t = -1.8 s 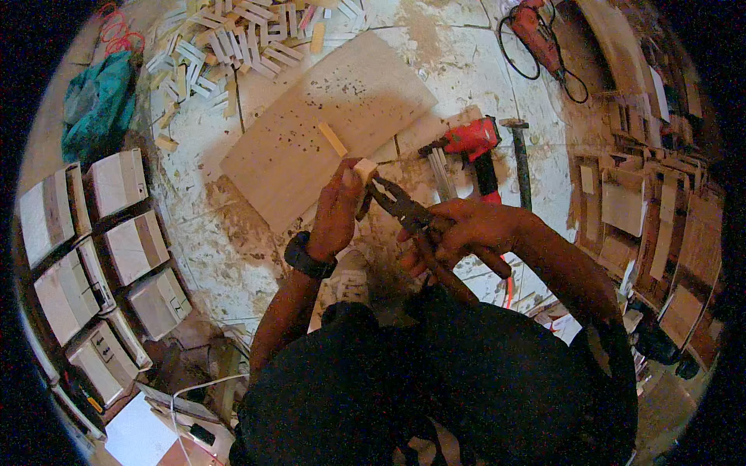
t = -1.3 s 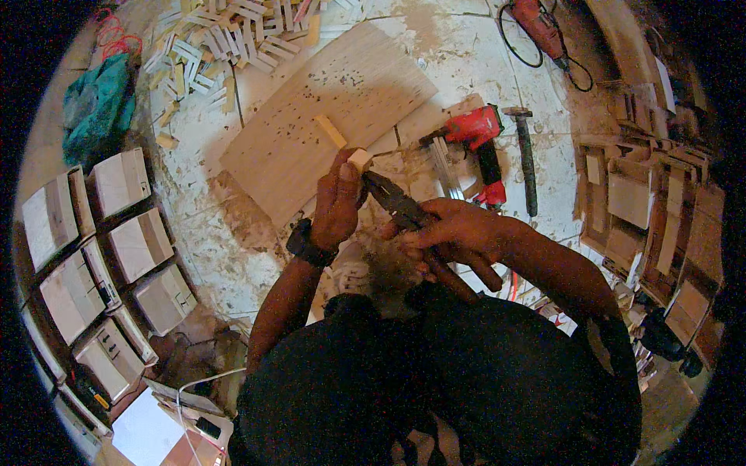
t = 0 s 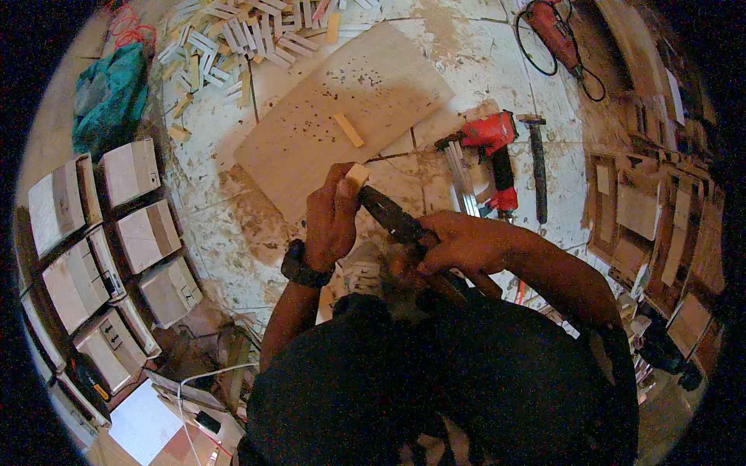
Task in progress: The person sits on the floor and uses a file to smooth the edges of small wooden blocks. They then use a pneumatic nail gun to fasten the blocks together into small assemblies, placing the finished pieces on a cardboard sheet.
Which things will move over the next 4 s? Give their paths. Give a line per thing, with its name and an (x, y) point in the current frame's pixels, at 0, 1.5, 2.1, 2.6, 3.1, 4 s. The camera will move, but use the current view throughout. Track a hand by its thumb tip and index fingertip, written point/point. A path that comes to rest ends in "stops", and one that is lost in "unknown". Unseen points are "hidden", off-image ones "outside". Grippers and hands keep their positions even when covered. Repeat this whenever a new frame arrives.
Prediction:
metal pliers: (408, 231) (389, 231) (392, 224) (466, 134) (567, 131) (574, 211)
wide wooden block: (356, 177) (342, 181) (338, 202) (281, 168) (306, 148) (318, 148)
left hand: (350, 178)/(357, 172) (340, 186)/(343, 173) (349, 200)/(356, 190) (297, 174)/(300, 170) (321, 151)/(307, 146) (201, 142)/(204, 136)
right hand: (416, 272)/(407, 270) (382, 272)/(388, 253) (395, 248)/(398, 225) (453, 159)/(455, 147) (556, 144)/(566, 138) (561, 206)/(572, 204)

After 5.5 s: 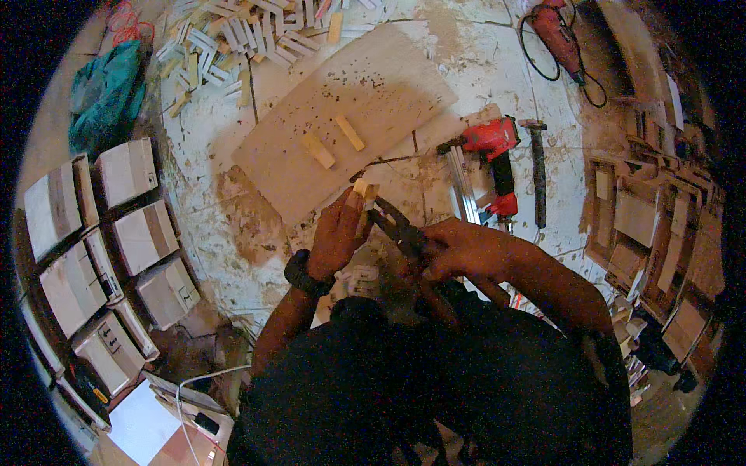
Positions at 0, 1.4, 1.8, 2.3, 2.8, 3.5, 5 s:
metal pliers: (413, 242) (450, 184) (560, 196) (555, 211) stops
dark-handled hammer: (539, 170) (539, 170) (539, 170) (540, 161) (360, 182) (335, 185) (339, 190)
two-layer wooden block: (364, 198) (326, 253) (341, 206) (308, 182) (279, 161) (272, 167) (275, 166)
left hand: (364, 201)/(366, 192) (334, 242)/(338, 243) (335, 214)/(331, 199) (284, 176)/(275, 177) (287, 136)/(300, 159) (294, 146)/(296, 144) (291, 148)/(294, 147)
right hand: (427, 278)/(417, 272) (454, 230)/(449, 212) (544, 207)/(560, 197) (541, 188)/(549, 177) (409, 201)/(403, 182) (374, 209)/(367, 177) (375, 212)/(365, 182)

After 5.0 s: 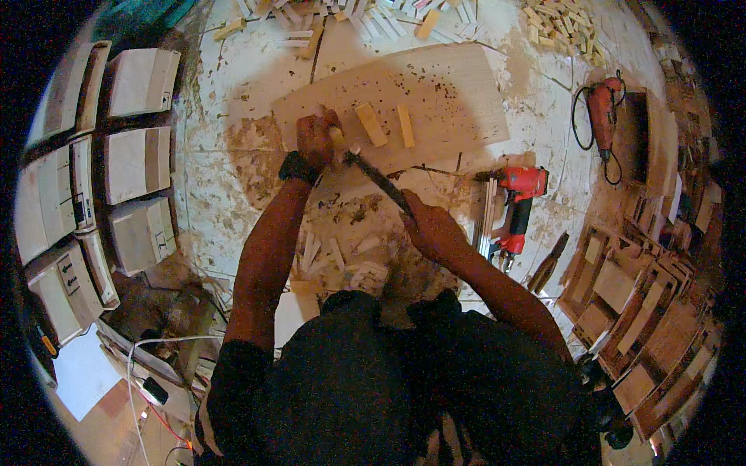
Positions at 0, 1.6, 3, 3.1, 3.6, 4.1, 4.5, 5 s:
dark-handled hammer: (381, 182) (539, 130) (542, 144) (542, 144) (542, 144) (542, 144) (539, 136) (540, 122)
two-layer wooden block: (336, 135) (381, 170) (452, 116) (453, 114) (461, 117) stops
wood and white strip assembly: (230, 28) (230, 28) (230, 28) (230, 28) (231, 32) (300, 98) (399, 156) (327, 165)
left hand: (333, 121)/(336, 120) (357, 134)/(358, 153) (412, 139)/(402, 122) (369, 105)/(359, 93) (232, 49)/(225, 40) (276, 101)/(309, 90) (382, 170)/(382, 148) (322, 155)/(316, 145)
right hand: (405, 215)/(404, 182) (544, 157)/(553, 148) (446, 130)/(451, 111) (450, 126)/(455, 105) (458, 139)/(469, 111) (485, 152)/(497, 132) (529, 160)/(545, 147) (540, 142)/(549, 137)

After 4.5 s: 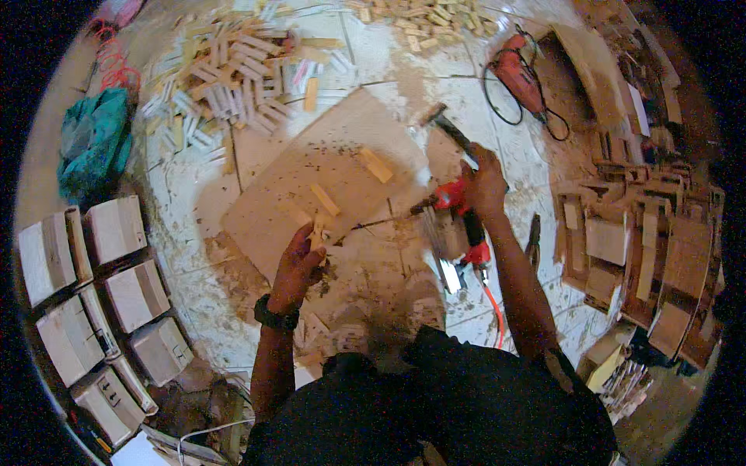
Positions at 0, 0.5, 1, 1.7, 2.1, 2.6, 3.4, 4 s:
dark-handled hammer: (462, 140) (461, 124) (320, 230) (325, 249) (323, 238) (328, 225) (344, 261) (389, 258)
wood and white strip assembly: (319, 234) (278, 258) (279, 245) (280, 243) (279, 244) (278, 244) (274, 247) (321, 236)
left hand: (319, 247)/(315, 226) (274, 249)/(269, 241) (274, 238)/(268, 224) (276, 235)/(269, 221) (271, 235)/(263, 222) (267, 237)/(260, 226) (265, 240)/(264, 232) (316, 237)/(316, 231)
right hand: (461, 168)/(471, 148) (467, 144)/(475, 134) (353, 266)/(342, 231) (343, 268)/(334, 236) (349, 270)/(343, 237) (341, 265)/(334, 229) (363, 286)/(355, 261) (395, 277)/(403, 266)

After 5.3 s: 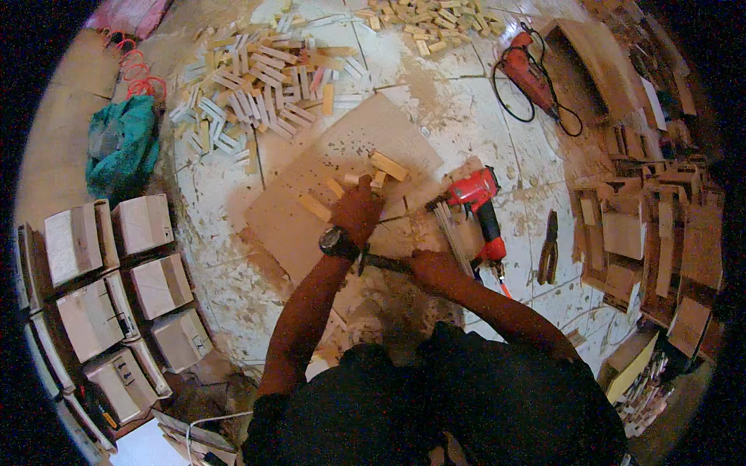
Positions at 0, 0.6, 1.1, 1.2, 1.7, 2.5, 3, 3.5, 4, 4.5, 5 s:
dark-handled hammer: (390, 264) (375, 265) (380, 267) (387, 265) (393, 262) stops
red pneumatic nail gun: (473, 197) (473, 197) (473, 197) (473, 197) (478, 198) (480, 204) (494, 203) (450, 195) (468, 198) (459, 204) (464, 196)
wood and white strip assembly: (372, 181) (376, 179) (376, 179) (376, 179) (376, 179) (376, 179) (375, 178) (382, 177) (394, 183) (395, 183) (389, 181)
small white strip: hidden hidden hidden hidden (369, 184) (372, 193) (371, 187) (380, 185) (401, 190) (399, 190) (395, 186)
left hand: (380, 202)/(367, 188) (338, 222)/(327, 221) (343, 317)/(334, 320) (333, 314)/(325, 315) (361, 199)/(361, 192) (371, 203)/(361, 197) (362, 188)/(351, 177) (368, 188)/(363, 181) (392, 196)/(385, 190) stops
right hand: (414, 279)/(410, 267) (402, 277)/(400, 259) (394, 278)/(389, 262) (402, 270)/(399, 251) (484, 214)/(482, 209) (480, 227)/(481, 219) (488, 231)/(491, 212) (448, 219)/(450, 204) (461, 221)/(463, 208) (455, 233)/(457, 213) (455, 218)/(457, 207)

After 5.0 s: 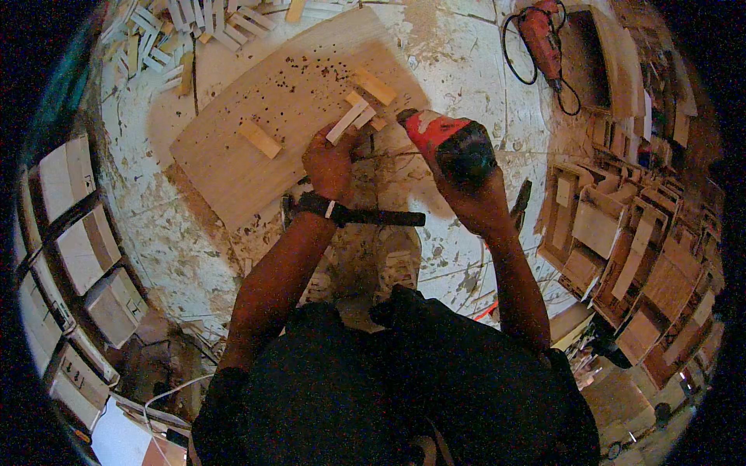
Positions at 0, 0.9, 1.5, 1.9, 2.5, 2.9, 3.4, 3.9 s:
red pneumatic nail gun: (455, 153) (435, 142) (430, 144) (428, 141) (435, 138) (492, 158) (499, 158) (495, 164)
two-layer wooden block: (374, 85) (374, 85) (374, 85) (374, 85) (374, 85) (374, 85) (374, 85) (347, 123)
left hand: (354, 128)/(344, 126) (362, 135)/(352, 134) (364, 137)/(354, 138) (364, 137)/(355, 138) (365, 134)/(357, 132) (358, 132)/(354, 135) (320, 47)/(325, 25) (325, 122)/(339, 106)
right hand: (437, 176)/(441, 161) (417, 166)/(422, 151) (414, 168)/(421, 151) (416, 167)/(418, 141) (427, 167)/(428, 139) (471, 187)/(481, 168) (475, 186)/(486, 168) (470, 190)/(480, 173)

